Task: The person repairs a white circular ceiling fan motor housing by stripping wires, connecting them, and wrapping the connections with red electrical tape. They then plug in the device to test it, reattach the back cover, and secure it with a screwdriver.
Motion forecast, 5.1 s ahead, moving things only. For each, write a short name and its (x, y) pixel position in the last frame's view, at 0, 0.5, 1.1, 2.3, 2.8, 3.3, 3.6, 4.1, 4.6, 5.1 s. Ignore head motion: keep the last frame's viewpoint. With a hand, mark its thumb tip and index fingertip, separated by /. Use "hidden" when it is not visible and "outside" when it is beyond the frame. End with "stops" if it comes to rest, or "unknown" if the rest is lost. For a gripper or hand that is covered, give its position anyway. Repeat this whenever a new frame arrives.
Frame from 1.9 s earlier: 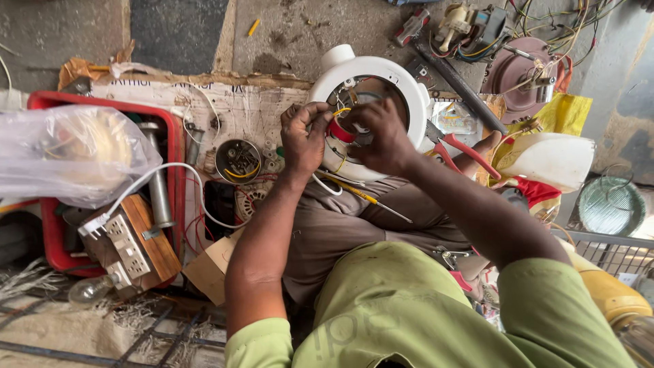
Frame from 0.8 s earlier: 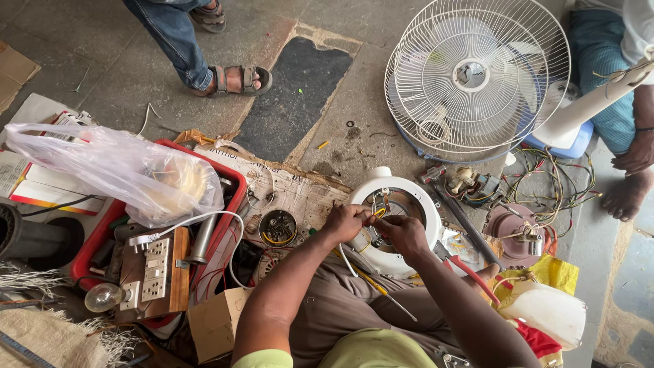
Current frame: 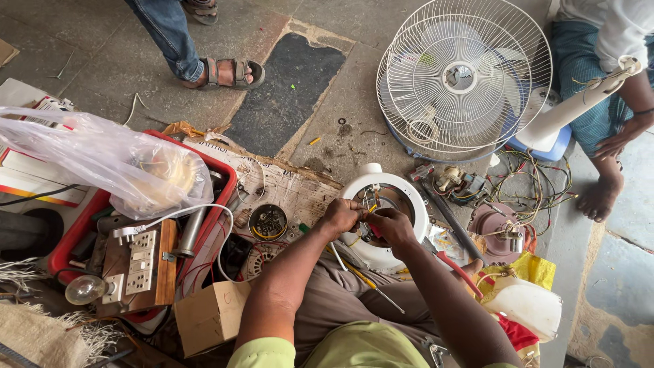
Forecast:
red electrical tape roll: (375, 229) (377, 227) (370, 215) hidden hidden hidden (460, 290) (465, 294) stops
left hand: (367, 213)/(368, 213) (369, 209)/(368, 208) (357, 204)/(357, 199) (360, 205)/(361, 203) (358, 203)/(359, 204) (361, 197)/(359, 200) (353, 189)/(351, 192) (347, 184)/(349, 185) (349, 179)/(351, 180) (353, 183)/(354, 183)
right hand: (366, 215)/(370, 218) (371, 216)/(370, 215) (369, 212)/(373, 207) (362, 211)/(364, 209) (362, 207)/(365, 211) (412, 252)/(403, 245) (477, 275)/(462, 268) (482, 299)/(478, 282) (479, 299)/(478, 282) (476, 295)/(479, 278)

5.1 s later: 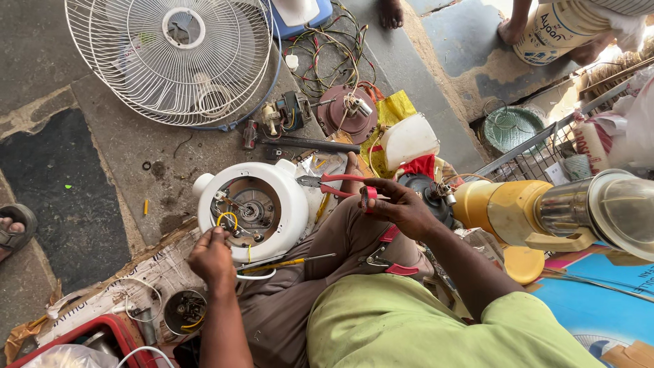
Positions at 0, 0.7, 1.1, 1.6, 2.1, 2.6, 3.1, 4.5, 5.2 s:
white round appliance housing: (252, 212) (252, 212) (252, 212) (252, 212) (252, 212) (252, 212) (252, 212) (250, 209) (240, 207)
red electrical tape roll: (369, 198) (382, 256) (372, 257) stops
left hand: (220, 228)/(222, 227) (209, 228)/(204, 227) (206, 232)/(204, 227) (220, 232)/(213, 227) (214, 232)/(205, 230) (213, 238)/(203, 227) (213, 234)/(192, 234) (244, 249)/(212, 239) (244, 235)/(216, 234)
right hand: (372, 202)/(366, 182) (385, 268)/(362, 245) (366, 263)/(341, 249) (240, 201)/(232, 197) (218, 220)/(207, 219) (220, 225)/(201, 215) (220, 223)/(208, 216) (293, 171)/(289, 163) (279, 168)/(276, 162)

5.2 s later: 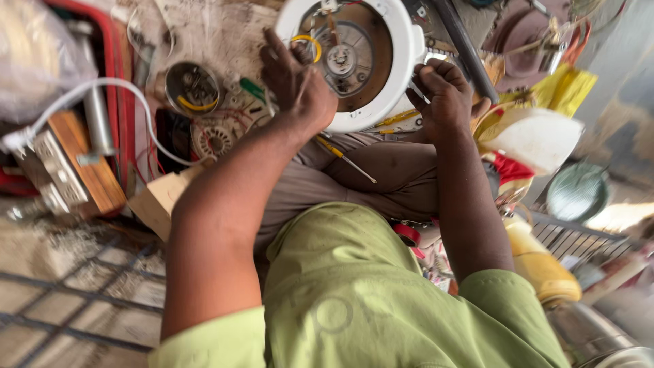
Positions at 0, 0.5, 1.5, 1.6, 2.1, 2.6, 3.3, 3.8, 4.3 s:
white power plug with cord: (17, 140) hidden hidden hidden (43, 131) hidden hidden (69, 166) (69, 166)
left hand: (326, 93)/(304, 59) (1, 125)/(7, 138) (55, 157)/(45, 153) (40, 156)/(30, 155) (57, 134)/(43, 128) (93, 122)/(80, 130) (226, 144)/(229, 135) (235, 107)/(259, 102) (251, 47)/(273, 27)
right hand: (430, 75)/(433, 65) (377, 110)/(393, 77) (449, 123)/(451, 117) (453, 123)/(452, 118) (470, 125)/(471, 119) (472, 130)/(472, 123) (458, 140)/(458, 133) (407, 138)/(412, 111) (390, 118)/(390, 106)

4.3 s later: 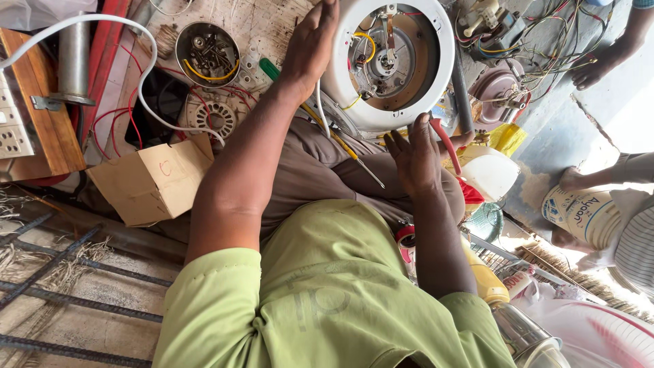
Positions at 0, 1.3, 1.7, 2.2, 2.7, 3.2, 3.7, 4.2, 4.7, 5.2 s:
white round appliance housing: (388, 61) (383, 23) (378, 30) (333, 82) stops
left hand: (331, 3)/outside outside (303, 38)/(309, 28) (308, 99)/(296, 86) (310, 114)/(294, 104) (311, 110)/(303, 99) (321, 112)/(313, 99) (318, 115)/(301, 101) (317, 114)/(314, 102) (321, 115)/(316, 102)
right hand: (425, 119)/(414, 109) (484, 28)/(454, 37) (487, 2)/(480, 0) (428, 146)/(424, 144) (390, 242)/(402, 235) (385, 244)/(401, 238) (388, 245)/(401, 240) (391, 244)/(404, 239) stops

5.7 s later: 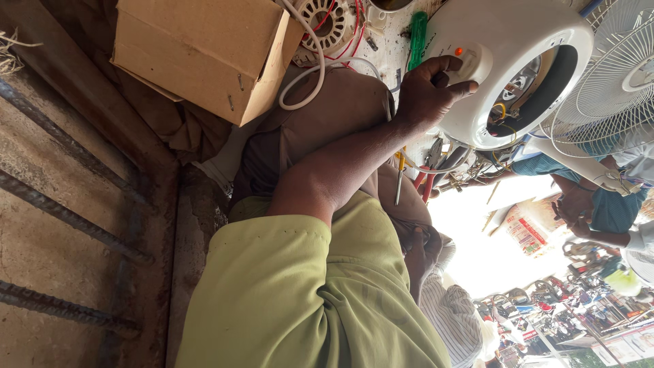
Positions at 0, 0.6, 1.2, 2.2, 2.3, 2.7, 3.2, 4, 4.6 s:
green-handled screwdriver with yellow shaft: (406, 128) (406, 128) (389, 133) (569, 268) (596, 289) (626, 175) (616, 145) (612, 132) (617, 134)
left hand: (473, 90)/(460, 66) (464, 81)/(451, 61) (448, 75)/(436, 53) (418, 89)/(402, 85) (405, 113)/(385, 116) (399, 125)/(395, 115) (400, 125)/(395, 115) stops
right hand: (418, 224)/(427, 221) (421, 224)/(429, 218) (385, 160)/(405, 139) (601, 308)/(604, 294) (626, 308)/(623, 291) (631, 177)/(633, 167) (619, 137)/(625, 127) (614, 124)/(624, 114) (627, 133)/(632, 125)

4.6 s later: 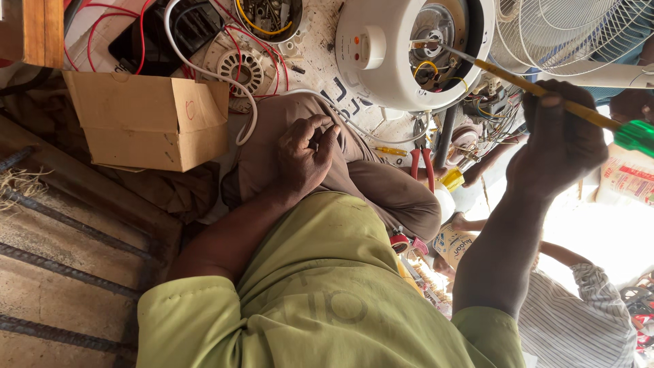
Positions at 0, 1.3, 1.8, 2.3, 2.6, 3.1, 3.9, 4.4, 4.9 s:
white round appliance housing: (415, 44) (415, 44) (415, 44) (415, 44) (415, 44) (415, 44) (415, 44) (415, 44) (489, 48)
green-handled screwdriver with yellow shaft: (557, 100) (608, 207) (405, 239) (381, 223) (394, 212) stops
left hand: (337, 128)/(328, 120) (338, 99)/(332, 99) (336, 73)/(329, 67) outside outside outside outside outside (445, 41)/(452, 27)
right hand: (551, 95)/(555, 87) (626, 209)/(616, 208) (408, 255)/(405, 242) (389, 247)/(388, 235) (397, 250)/(392, 239) (442, 231)/(440, 222) (452, 214)/(452, 208) (445, 109)/(421, 110) (441, 95)/(421, 89)

